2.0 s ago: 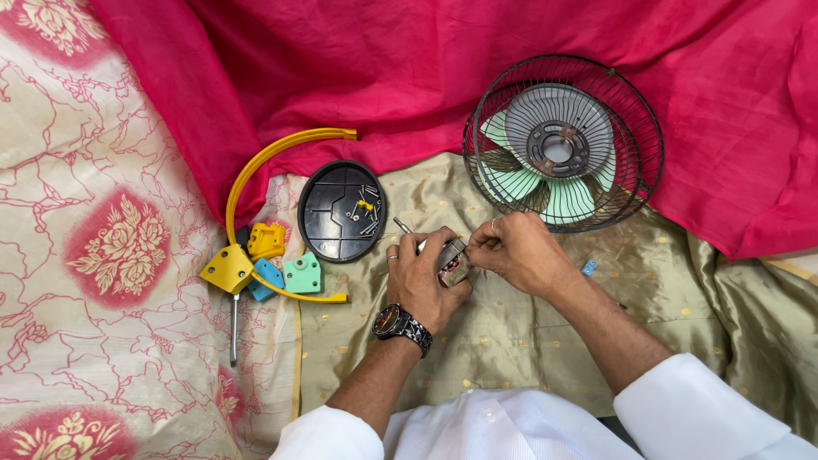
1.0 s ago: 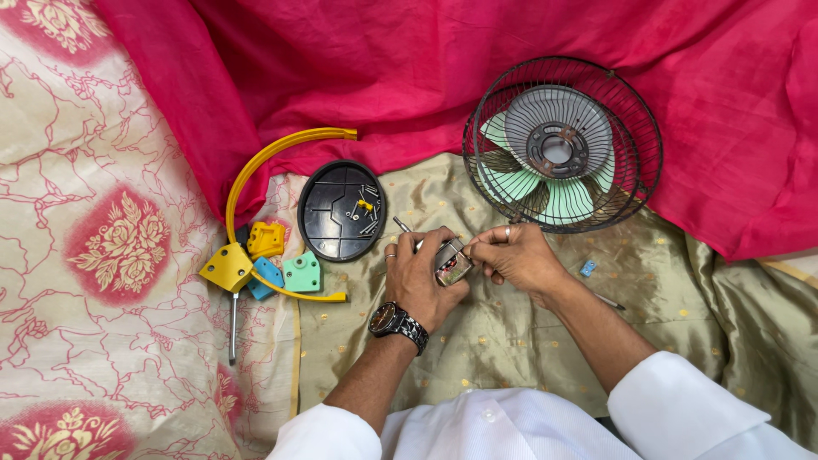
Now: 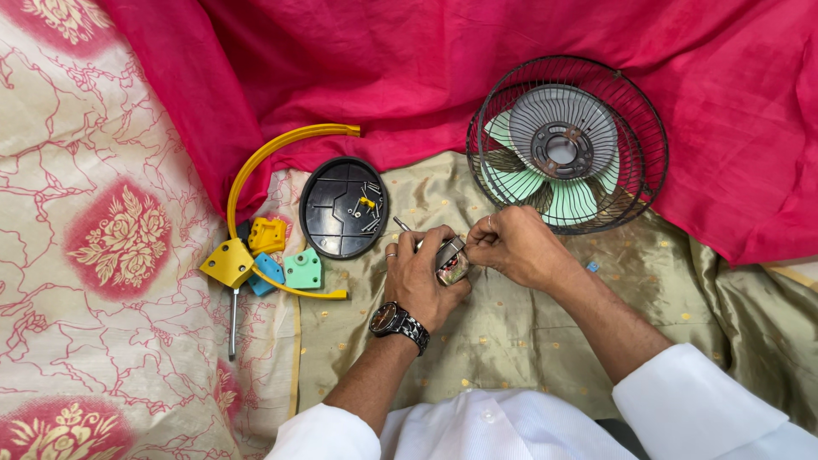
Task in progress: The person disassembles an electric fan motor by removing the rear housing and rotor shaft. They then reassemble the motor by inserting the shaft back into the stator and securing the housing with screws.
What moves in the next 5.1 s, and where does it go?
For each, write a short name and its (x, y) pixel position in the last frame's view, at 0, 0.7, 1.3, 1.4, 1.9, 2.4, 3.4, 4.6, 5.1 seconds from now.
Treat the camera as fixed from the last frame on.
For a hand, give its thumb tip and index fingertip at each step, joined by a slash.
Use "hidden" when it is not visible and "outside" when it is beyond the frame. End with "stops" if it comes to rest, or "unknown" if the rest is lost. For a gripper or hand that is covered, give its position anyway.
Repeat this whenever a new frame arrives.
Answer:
metal fan motor with shaft: (449, 258) (447, 260) (447, 252) (446, 251) (447, 224) (473, 255) (453, 245) (444, 250) (443, 249)
left hand: (459, 286)/(452, 235) (458, 284)/(450, 236) (461, 281)/(430, 214) (464, 278)/(429, 218) (474, 244)/(428, 199) (469, 288)/(475, 190) (458, 280)/(425, 233) (378, 233)/(376, 231) (349, 211)/(347, 199)
right hand: (474, 253)/(474, 247) (470, 249)/(468, 252) (486, 258)/(481, 262) (489, 260)/(483, 264) (469, 277)/(468, 242) (456, 310)/(464, 220) (467, 284)/(460, 216) (472, 273)/(465, 247) (467, 267)/(462, 245)

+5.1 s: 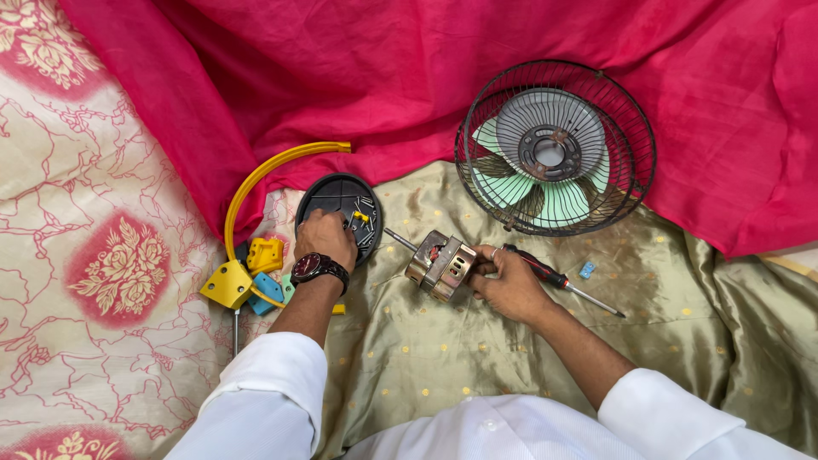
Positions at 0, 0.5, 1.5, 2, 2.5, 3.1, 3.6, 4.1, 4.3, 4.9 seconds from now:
metal fan motor with shaft: (441, 263) (441, 263) (442, 263) (441, 265) (441, 265) (437, 262) (435, 290) (435, 289) (436, 286) (426, 273)
long thin metal screw: hidden hidden hidden (331, 213) (341, 232) hidden hidden (330, 221) (344, 224) (382, 232)
left hand: (347, 231)/(344, 219) (360, 229)/(346, 226) (358, 215)/(332, 213) (314, 222)/(313, 215) (349, 237)/(330, 230) (348, 243)/(328, 228) (342, 231)/(331, 222) (342, 214)/(337, 215) (370, 212)/(367, 212) (390, 231)/(387, 234)
right hand: (465, 280)/(460, 258) (467, 280)/(459, 259) (467, 278)/(460, 260) (468, 276)/(460, 260) (468, 280)/(460, 257) (437, 291)/(460, 246) (445, 328)/(452, 269) (448, 333)/(454, 245) (440, 327)/(444, 255) (438, 308)/(450, 257)

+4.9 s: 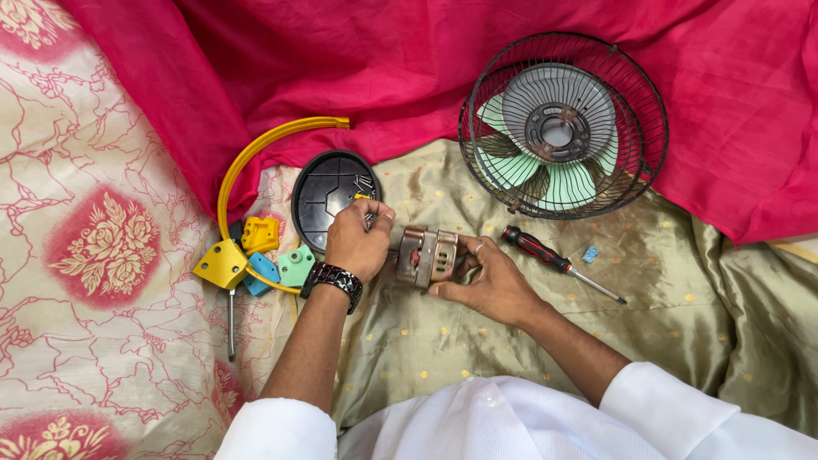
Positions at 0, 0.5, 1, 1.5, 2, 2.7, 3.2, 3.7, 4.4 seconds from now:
metal fan motor with shaft: (426, 257) (434, 242) stops
long thin metal screw: (380, 214) (416, 223) hidden hidden hidden (412, 255) (414, 259) (418, 257) (431, 260)
left hand: (389, 213)/(385, 216) (412, 218)/(410, 221) (452, 240)/(452, 247) (440, 236)/(448, 225) (405, 223)/(403, 217) (400, 260)/(407, 241) (411, 262)/(410, 244) (411, 257)/(409, 251) (420, 262)/(419, 253)
right hand: (436, 293)/(449, 241) (448, 268)/(469, 220) (464, 255)/(460, 235) (473, 247)/(469, 243) (472, 253)/(470, 250) (468, 254)/(464, 253) (468, 254)/(464, 254) (468, 254)/(465, 254) (462, 257)/(461, 256)

